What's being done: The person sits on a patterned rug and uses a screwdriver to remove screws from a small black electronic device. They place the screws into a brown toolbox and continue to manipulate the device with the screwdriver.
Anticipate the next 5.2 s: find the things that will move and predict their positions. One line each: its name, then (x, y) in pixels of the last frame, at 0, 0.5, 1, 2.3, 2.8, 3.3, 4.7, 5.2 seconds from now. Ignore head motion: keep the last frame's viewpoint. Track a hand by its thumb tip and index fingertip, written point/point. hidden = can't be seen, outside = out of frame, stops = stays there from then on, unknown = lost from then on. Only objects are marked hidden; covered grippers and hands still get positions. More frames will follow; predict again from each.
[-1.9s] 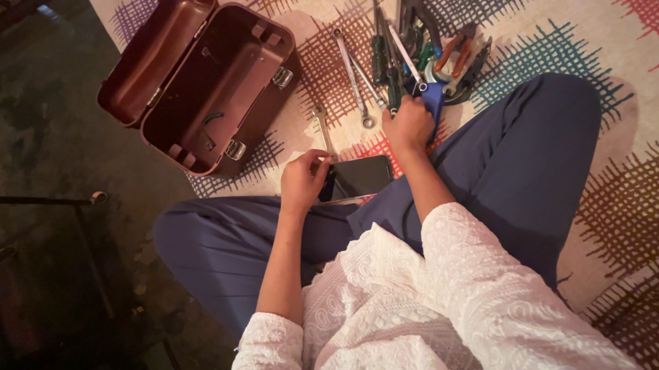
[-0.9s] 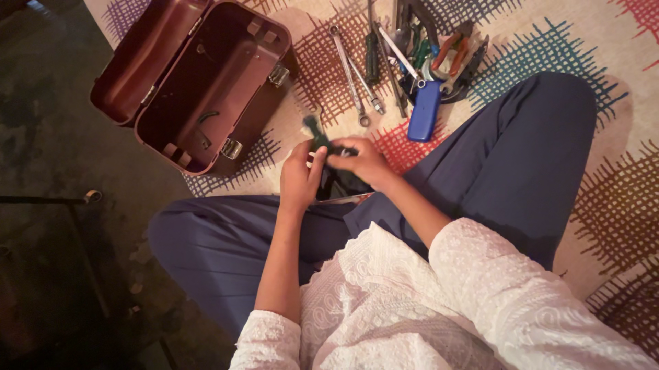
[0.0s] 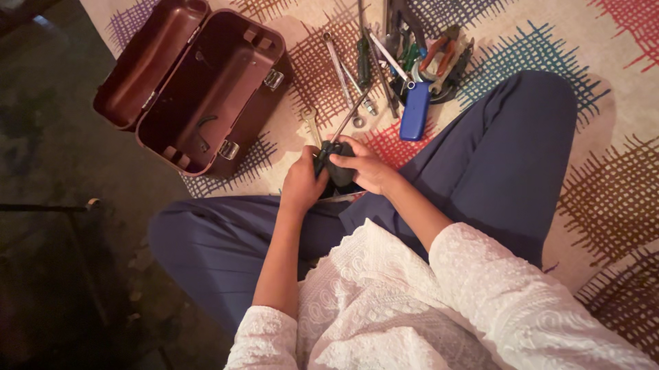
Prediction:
green-handled screwdriver: (336, 138) (343, 139) (352, 137) (369, 130) (361, 131) (340, 150) (330, 118) (353, 129)
small black cloth-like item: (342, 162) (363, 141) (351, 148) (362, 140) (352, 146) (376, 131) (334, 148) (343, 155)
left hand: (325, 169)/(316, 153) (330, 169)/(322, 152) (336, 172)/(327, 155) (339, 168)/(331, 162) (330, 168)/(320, 158) (313, 173)/(302, 170) (335, 167)/(322, 159) (345, 180)/(332, 163)
right hand: (335, 158)/(328, 139) (373, 117)/(366, 115) (350, 136)/(345, 126) (371, 124)/(366, 116) (358, 129)/(355, 119) (385, 119)/(386, 111) (341, 145)/(331, 137) (340, 142)/(335, 131)

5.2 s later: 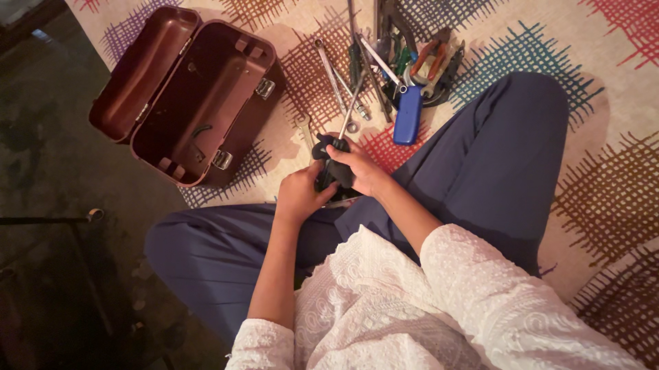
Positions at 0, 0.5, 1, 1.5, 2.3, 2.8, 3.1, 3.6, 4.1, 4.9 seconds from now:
green-handled screwdriver: (342, 134) (338, 133) (338, 130) (322, 156) (300, 150) (284, 150) (278, 154) (288, 156) (308, 150) (173, 128)
small black cloth-like item: (334, 160) (325, 156) (330, 155) (324, 176) (330, 184) (330, 173) (343, 145) (323, 160) (331, 165) (326, 156)
left hand: (336, 185)/(322, 169) (323, 170)/(309, 158) (338, 183)/(319, 154) (298, 151)/(299, 141) (308, 157)/(306, 144) (289, 153)/(281, 141) (279, 150)/(270, 148) (298, 153)/(293, 155) (335, 168)/(325, 154) (191, 161)/(167, 139)
right hand: (330, 148)/(325, 136) (325, 152)/(319, 141) (327, 156)/(326, 136) (324, 152)/(317, 163) (320, 171)/(310, 167) (327, 145)/(316, 163) (347, 127)/(345, 131) (324, 167)/(318, 145) (323, 168)/(326, 153) (325, 164)/(330, 147)

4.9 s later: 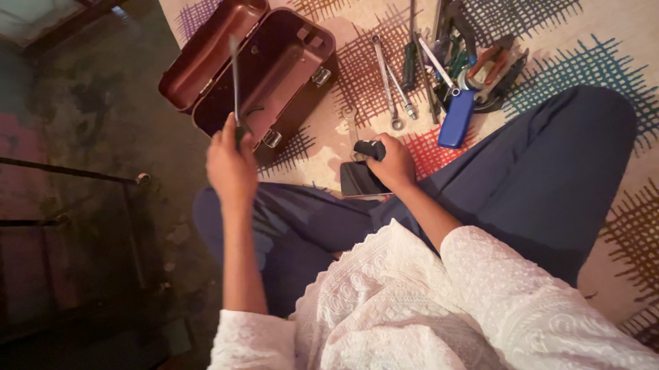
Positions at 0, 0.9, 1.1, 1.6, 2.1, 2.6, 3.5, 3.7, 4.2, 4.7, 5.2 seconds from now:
green-handled screwdriver: (238, 105) (213, 117) (216, 116) (217, 115) (203, 117) (207, 131) (224, 130) (216, 124) (233, 135) (283, 104) (360, 143)
small black cloth-like item: (370, 150) (379, 142) (379, 142) (379, 142) (379, 141) (379, 141) (378, 140) (379, 140) (378, 141) (390, 129) (350, 146)
small dark curved piece: (254, 109) (254, 109) (254, 109) (254, 109) (260, 113) (266, 116) (266, 115) (264, 115) hidden hidden hidden
left hand: (249, 137)/(231, 114) (201, 122)/(201, 123) (207, 125)/(202, 120) (207, 124)/(205, 122) (187, 129)/(199, 123) (191, 132)/(191, 129) (214, 139)/(222, 133) (210, 133)/(213, 130) (227, 144)/(234, 136) (283, 136)/(280, 126) (350, 176)/(345, 154)
right hand: (369, 157)/(375, 142) (376, 147)/(386, 134) (375, 148)/(386, 133) (375, 148)/(386, 134) (374, 148)/(386, 133) (374, 147)/(386, 133) (374, 146)/(386, 132) (375, 147)/(385, 133) (373, 147)/(385, 133) (387, 128)/(399, 122) (362, 166)/(352, 136)

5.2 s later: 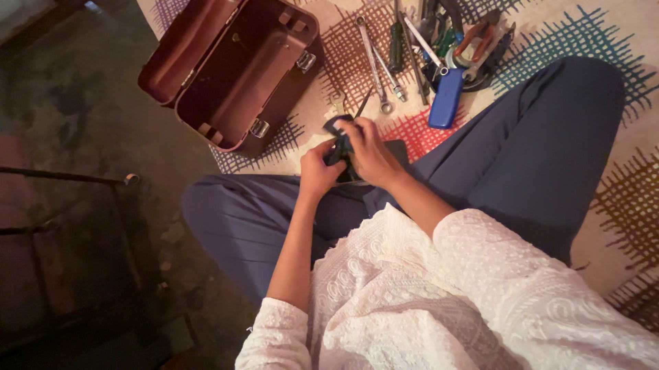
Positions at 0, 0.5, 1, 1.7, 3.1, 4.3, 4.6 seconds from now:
green-handled screwdriver: (350, 127) (353, 139) (349, 140) (357, 134) (361, 135) stops
small black cloth-like item: (340, 132) (352, 146) (348, 136) (353, 132) (369, 118) (397, 105) (397, 103)
left hand: (342, 162)/(336, 141) (341, 165)/(341, 143) (335, 166)/(328, 147) (351, 155)/(333, 154) (351, 152)/(336, 148) stops
right hand: (354, 151)/(342, 121) (356, 147)/(348, 134) (350, 152)/(336, 136) (357, 141)/(348, 132) (374, 132)/(369, 114) (393, 121)/(404, 97) (392, 120)/(407, 94)

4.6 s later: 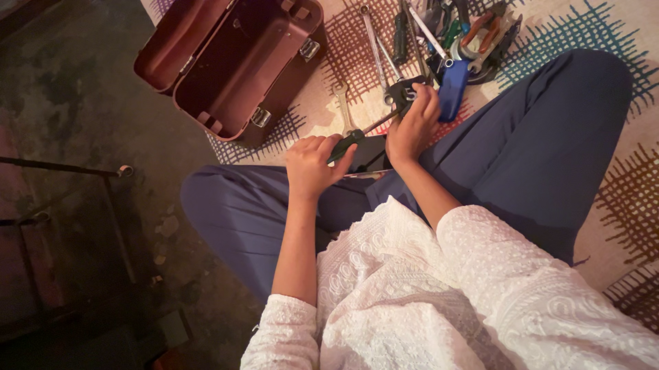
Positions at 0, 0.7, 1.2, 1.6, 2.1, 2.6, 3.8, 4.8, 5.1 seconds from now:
green-handled screwdriver: (371, 127) (359, 119) (352, 102) (366, 101) (382, 89) (337, 136) (337, 151) (321, 147) (332, 150)
small black cloth-like item: (405, 95) (411, 99) (349, 130) (366, 130) (378, 127) (361, 139) (353, 152) (366, 133) (356, 144)
left hand: (353, 144)/(341, 140) (342, 139)/(329, 135) (337, 134)/(332, 126) (372, 163)/(356, 121) (339, 130)/(339, 126) (343, 131)/(345, 150) (340, 137)/(340, 153) (310, 136)/(321, 159) (334, 137)/(339, 157)
right hand: (398, 111)/(415, 84) (406, 98)/(422, 93) (361, 122)/(347, 126) (374, 117)/(365, 116) (365, 131)/(370, 117) (355, 146)/(359, 121) (344, 160)/(342, 135) (360, 139)/(363, 118) (352, 148)/(350, 127)

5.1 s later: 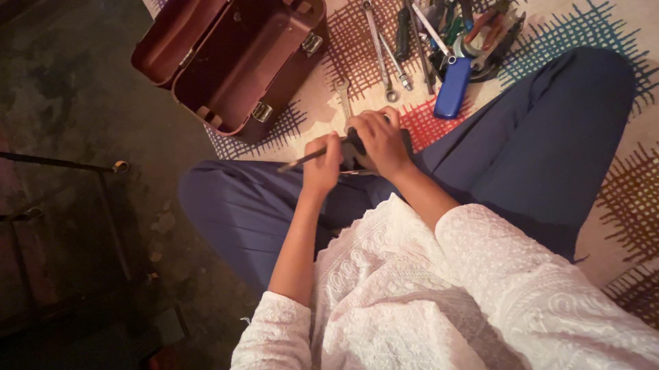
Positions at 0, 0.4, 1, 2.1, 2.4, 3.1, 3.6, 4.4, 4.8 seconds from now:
green-handled screwdriver: (332, 147) (332, 149) (326, 150) (335, 151) (339, 151) (343, 156) (342, 153) stops
left hand: (334, 134)/(339, 154) (339, 133)/(337, 151) (338, 131)/(339, 155) (344, 134)/(342, 153) (351, 137)/(347, 153) (355, 140)/(350, 153) (354, 139)/(345, 156) stops

